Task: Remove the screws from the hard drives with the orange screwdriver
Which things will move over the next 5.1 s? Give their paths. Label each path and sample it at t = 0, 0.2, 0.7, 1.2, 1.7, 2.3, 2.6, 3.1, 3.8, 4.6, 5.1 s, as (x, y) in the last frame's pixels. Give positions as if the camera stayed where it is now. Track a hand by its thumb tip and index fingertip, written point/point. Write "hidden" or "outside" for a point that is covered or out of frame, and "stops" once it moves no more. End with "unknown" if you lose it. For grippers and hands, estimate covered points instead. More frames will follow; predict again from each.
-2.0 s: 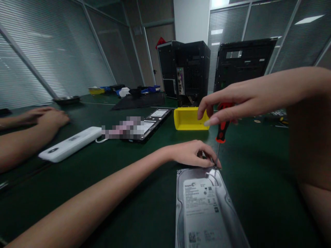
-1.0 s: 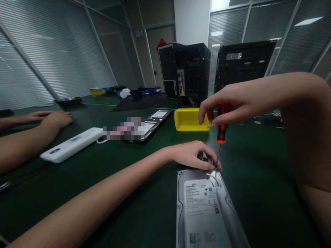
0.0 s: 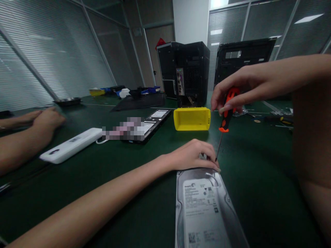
orange and black screwdriver: (226, 121) (228, 119) (228, 119) (227, 119) (227, 119) (228, 119) (229, 116) (227, 117) (229, 115) (230, 124) (237, 147)
left hand: (219, 171)/(219, 170) (221, 173)/(217, 170) (216, 170)/(223, 171) (218, 170)/(224, 171) (216, 168)/(223, 171) (218, 169)/(219, 167) (215, 167)/(219, 168) (228, 173)/(217, 168) (191, 124)/(185, 126) (190, 162)/(199, 162) (195, 164)/(204, 165)
right hand: (227, 107)/(212, 111) (231, 106)/(215, 111) (230, 108)/(214, 110) (226, 101)/(215, 113) (229, 107)/(214, 111) (231, 108)/(214, 109) (232, 109)/(216, 109) (229, 111)/(214, 111) (228, 110)/(218, 110) (233, 117)/(216, 117) (241, 140)/(216, 142)

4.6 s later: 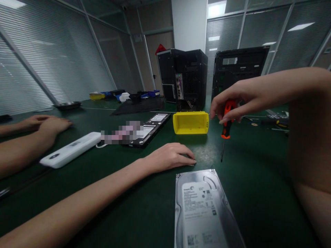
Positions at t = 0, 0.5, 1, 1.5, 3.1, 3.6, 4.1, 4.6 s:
orange and black screwdriver: (227, 128) (232, 150) (226, 152) (224, 153) (233, 164) (232, 160) (225, 162) (233, 162)
left hand: (189, 165)/(199, 165) (195, 167)/(203, 168) (195, 168)/(203, 168) (202, 168)/(205, 164) (203, 170)/(207, 167) (201, 166)/(204, 163) unknown
right hand: (228, 122)/(213, 122) (235, 144)/(213, 146) (231, 149)/(209, 152) (233, 150)/(209, 151) (253, 163)/(232, 171) (248, 160)/(233, 165) (227, 161)/(215, 170) (237, 153)/(205, 158)

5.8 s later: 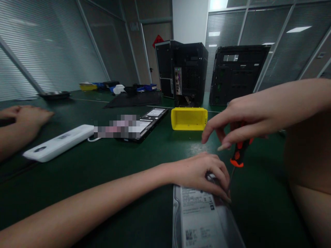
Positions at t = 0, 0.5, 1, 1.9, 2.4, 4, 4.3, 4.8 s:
orange and black screwdriver: (239, 153) (244, 137) (248, 133) (238, 139) (234, 138) (181, 187) (205, 165) (207, 146)
left hand: (227, 200)/(231, 202) (226, 199)/(231, 204) (222, 177)/(224, 178) (188, 140)/(194, 140) (183, 138)/(188, 135) (187, 176)/(191, 173) outside/(194, 227) outside
right hand: (233, 149)/(208, 145) (252, 131)/(219, 126) (259, 122)/(225, 121) (243, 137)/(216, 136) (238, 134)/(213, 134) unknown

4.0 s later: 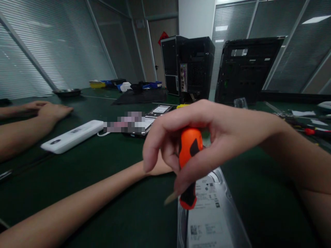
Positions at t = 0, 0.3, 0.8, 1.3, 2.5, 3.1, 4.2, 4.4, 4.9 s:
orange and black screwdriver: (189, 180) (215, 158) (215, 140) (226, 133) (230, 114) (233, 113) (254, 184) (249, 162) (248, 157)
silver hard drive with white label: (207, 210) (207, 210) (207, 210) (207, 210) (207, 210) (207, 210) (205, 196) (202, 190) (203, 193)
left hand: (192, 171)/(195, 169) outside/(198, 222) outside outside (198, 142)/(198, 143) (193, 122)/(192, 124) outside/(244, 230) (229, 242)/(237, 231) (238, 235)/(237, 230)

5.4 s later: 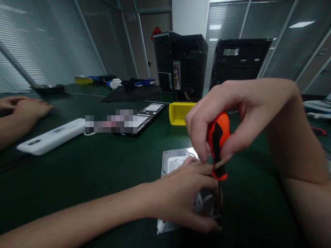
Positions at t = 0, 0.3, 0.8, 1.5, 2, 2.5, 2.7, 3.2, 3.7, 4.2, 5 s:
orange and black screwdriver: (219, 158) (217, 163) (218, 163) (223, 163) (230, 164) (233, 159) (233, 164) (256, 170) (238, 158) (219, 162) (235, 157)
left hand: (218, 234)/(219, 209) (217, 228)/(220, 209) (220, 229)/(219, 206) (220, 232)/(223, 211) (222, 229)/(220, 209) (229, 233)/(222, 216) (222, 225)/(223, 217) (217, 223)/(224, 221) (222, 228)/(223, 220) outside/(223, 218) (220, 246)/(221, 219)
right hand: (224, 159)/(206, 166) (221, 167)/(205, 178) (218, 169)/(205, 178) (223, 158)/(192, 171) (235, 164)/(198, 173) (250, 172)/(206, 173) (246, 172)/(217, 182) (232, 177)/(204, 171) unknown

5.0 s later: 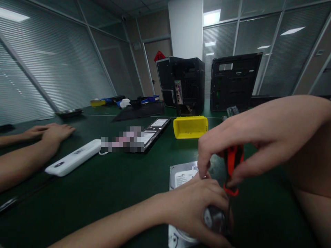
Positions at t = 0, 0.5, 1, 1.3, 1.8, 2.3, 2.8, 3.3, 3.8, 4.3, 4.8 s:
orange and black screwdriver: (233, 176) (233, 172) (236, 156) (236, 151) (237, 145) (236, 146) (233, 146) (234, 147) stops
left hand: outside/(233, 237) outside/(236, 239) (229, 243)/(236, 241) (232, 243)/(232, 237) (231, 238)/(240, 237) (236, 232)/(227, 224) (231, 241)/(239, 237) (230, 241)/(227, 235) (236, 243)/(226, 230) (233, 242)/(227, 232) (222, 232)/(231, 228)
right hand: (234, 183)/(206, 178) (241, 174)/(213, 176) (243, 150)/(215, 152) (243, 146)/(215, 148) (243, 140)/(216, 142) (242, 140)/(216, 143) (245, 144)/(214, 144) (244, 143)/(215, 145) (246, 145)/(216, 144) (246, 145)/(215, 145) (241, 143)/(217, 145)

